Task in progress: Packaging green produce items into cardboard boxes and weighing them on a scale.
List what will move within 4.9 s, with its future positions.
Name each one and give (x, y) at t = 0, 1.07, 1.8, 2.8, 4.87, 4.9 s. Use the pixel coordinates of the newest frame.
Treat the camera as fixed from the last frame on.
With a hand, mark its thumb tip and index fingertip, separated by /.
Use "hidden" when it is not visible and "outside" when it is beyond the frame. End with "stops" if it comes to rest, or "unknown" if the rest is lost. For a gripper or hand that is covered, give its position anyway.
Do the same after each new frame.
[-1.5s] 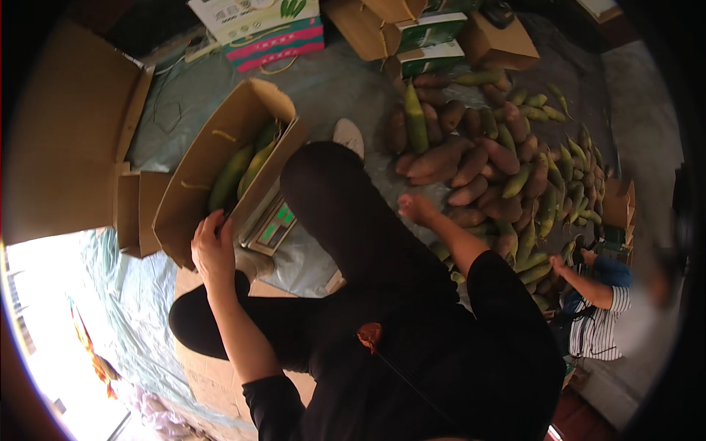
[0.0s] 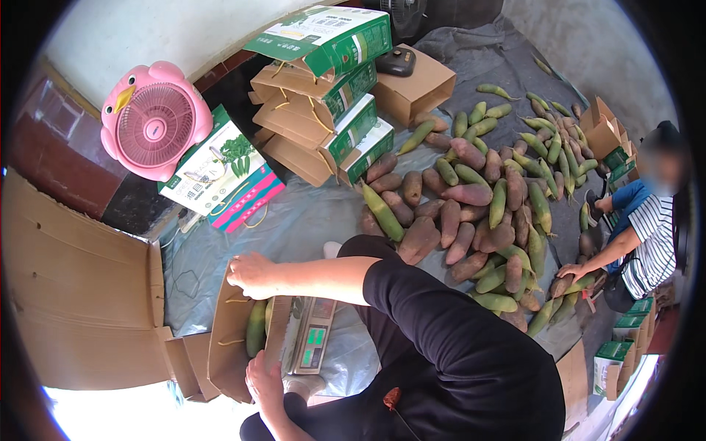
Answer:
green and white cardboard radish box: (254, 331) (249, 332) (249, 334) (250, 332) (238, 341) (238, 344)
left hand: (276, 367)/(262, 354) (216, 376)/(205, 370) (228, 392)/(225, 390) (230, 390)/(226, 390) (243, 370)/(236, 366) (240, 374)/(234, 370)
right hand: (247, 292)/(238, 284) (254, 273)/(246, 258) (264, 270)/(259, 266) (263, 269)/(258, 266) (242, 280)/(245, 279) (237, 285)/(240, 285)

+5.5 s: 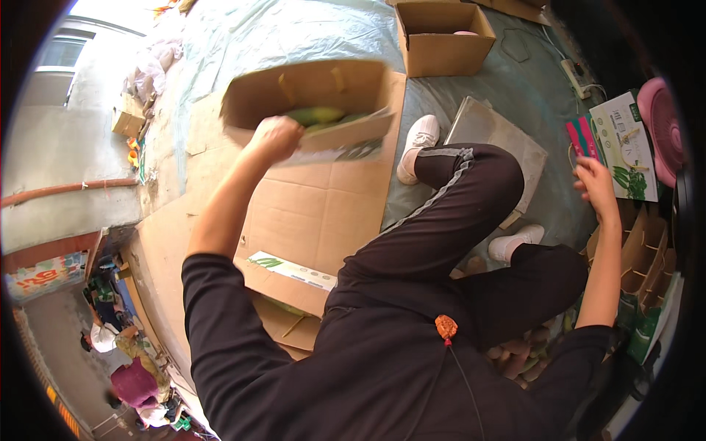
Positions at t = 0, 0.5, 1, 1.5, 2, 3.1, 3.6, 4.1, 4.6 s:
green and white cardboard radish box: (314, 114) (272, 233) (288, 222) hidden hidden hidden hidden hidden hidden
green and white cardboard radish box: (659, 305) (659, 305) (659, 305) (659, 305) (659, 305) (658, 308) (655, 295) (606, 211) (567, 144)
left hand: (297, 146)/(294, 142) (255, 266)/(252, 266) (265, 242)/(261, 238) (235, 206)/(233, 202) (384, 94)/(382, 80) (522, 154)/(532, 154) (555, 177)/(579, 172) (553, 176)/(572, 181) (513, 153)/(519, 150)
right hand: (580, 167)/(576, 161) (582, 229)/(583, 226) (575, 273)/(572, 272) (586, 293)/(588, 292) (623, 315)/(625, 316) (646, 325)/(642, 321) (614, 375)/(619, 361) (614, 335)/(613, 320) (607, 306)/(605, 295)

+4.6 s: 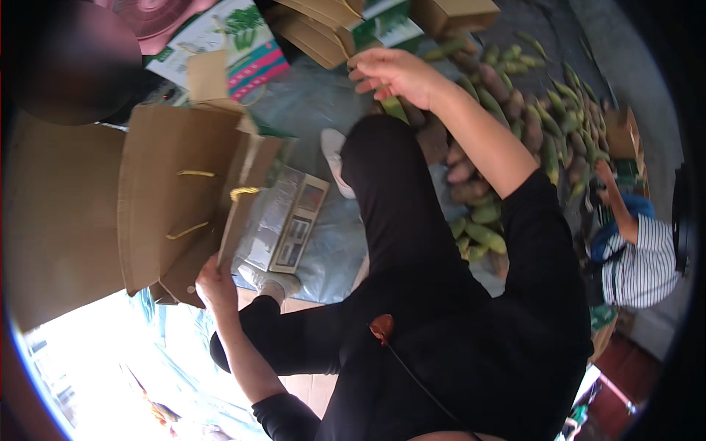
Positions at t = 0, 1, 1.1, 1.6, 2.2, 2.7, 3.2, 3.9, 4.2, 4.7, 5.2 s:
green and white cardboard radish box: (199, 198) (226, 208) (225, 207) (224, 209) (220, 208) (217, 211) (224, 212) (232, 209) (228, 213) (229, 208) (223, 211)
tapered green radish: hidden hidden hidden hidden (314, 86) (247, 212) hidden hidden hidden hidden hidden
thick green radish: hidden hidden hidden hidden hidden hidden hidden hidden hidden (476, 201) (418, 107)
left hand: (225, 264)/(221, 254) (240, 258)/(233, 241) (240, 259)/(236, 245) (246, 254)/(241, 244) (247, 251)/(241, 243) (245, 251)/(244, 243) (245, 251)/(240, 246) (240, 253)/(235, 247) (238, 255)/(233, 249) (249, 253)/(242, 245) (247, 254)/(248, 245)
right hand: (361, 65)/(354, 64) (459, 235)/(452, 225) (457, 230)/(455, 226) (479, 233)/(477, 219) (372, 84)/(358, 59) (249, 189)/(245, 183) (239, 168)/(228, 160) (474, 218)/(473, 213) (472, 221)/(470, 218) (486, 200)/(481, 187) (445, 108)/(442, 74)

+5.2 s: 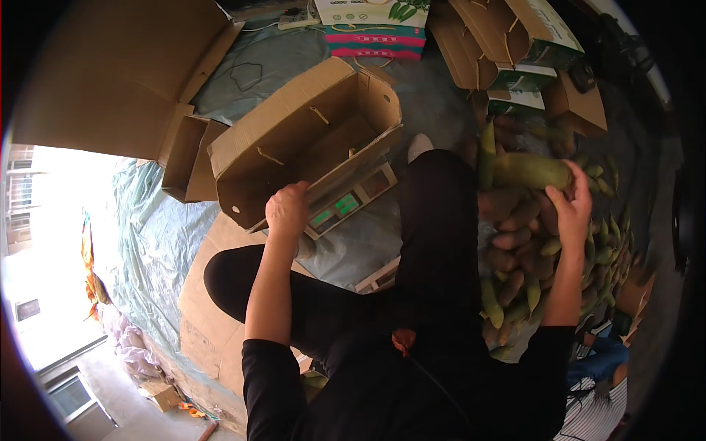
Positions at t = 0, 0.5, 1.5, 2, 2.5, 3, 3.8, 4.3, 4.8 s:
thick green radish: (529, 172) (328, 124) (305, 163) stops
yellowish green radish: hidden hidden hidden hidden hidden (462, 307) (509, 184) (352, 92) hidden
left hand: (299, 197)/(305, 190) (307, 199)/(313, 192) (299, 195)/(298, 189) (301, 194)/(298, 186) (292, 193)/(289, 184) (301, 193)/(299, 184) (302, 195)/(306, 186) (302, 196)/(303, 187) (302, 193)/(298, 187)
right hand: (551, 188)/(564, 161) (336, 132)/(319, 101) (361, 126)/(350, 106) (495, 266)/(495, 258) (468, 316)/(471, 316) (471, 305)/(475, 306) (536, 189)/(534, 183) (372, 41)/(370, 45) (291, 151)/(291, 131)

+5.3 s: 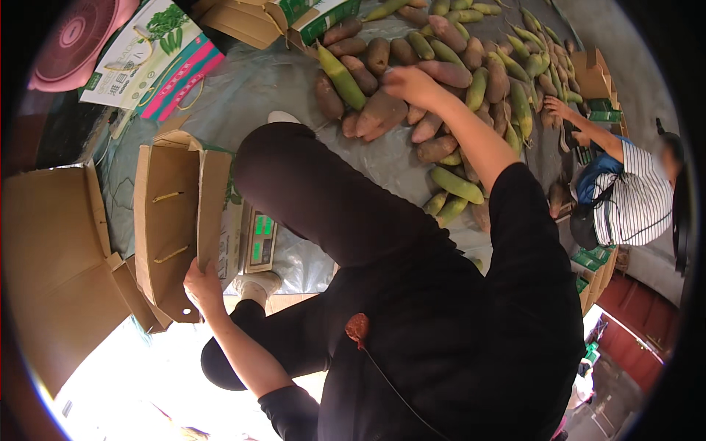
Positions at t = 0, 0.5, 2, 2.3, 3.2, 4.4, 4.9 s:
long green radish: (457, 184) (457, 184) (364, 96) (187, 131) (200, 186) stops
small reddish sweet potato: (470, 162) (470, 162) (470, 162) (470, 162) (470, 162) (468, 155) (456, 157)
left hand: (209, 263)/(204, 257) (207, 265)/(202, 261) (212, 279)/(210, 271) (213, 276)/(212, 271) (210, 271)/(204, 265) (205, 274)/(194, 271) (203, 279)/(194, 274)
right hand: (389, 89)/(387, 83) (467, 187)/(473, 183) (403, 125)/(390, 102) (234, 115)/(197, 92) (346, 95)/(337, 82) (467, 169)/(483, 159) (448, 175)/(464, 168)

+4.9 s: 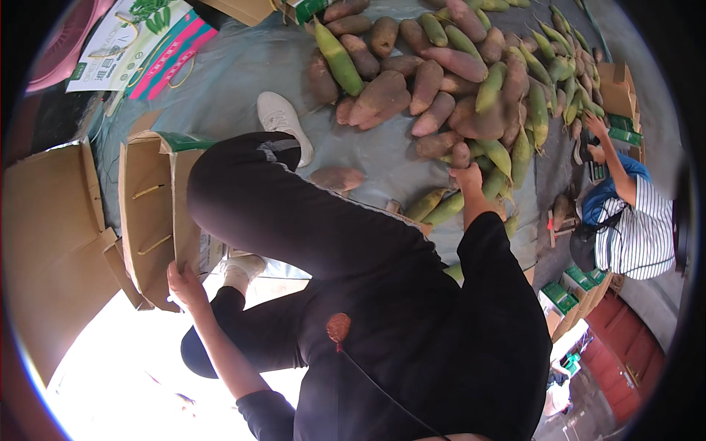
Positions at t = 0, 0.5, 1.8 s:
small reddish sweet potato: (460, 155) (422, 136) hidden
left hand: (184, 266)/(176, 261) (196, 260)/(189, 253) (194, 261)/(185, 255)
right hand: (450, 172)/(468, 167) (422, 154)/(428, 133) (307, 109)/(305, 94)

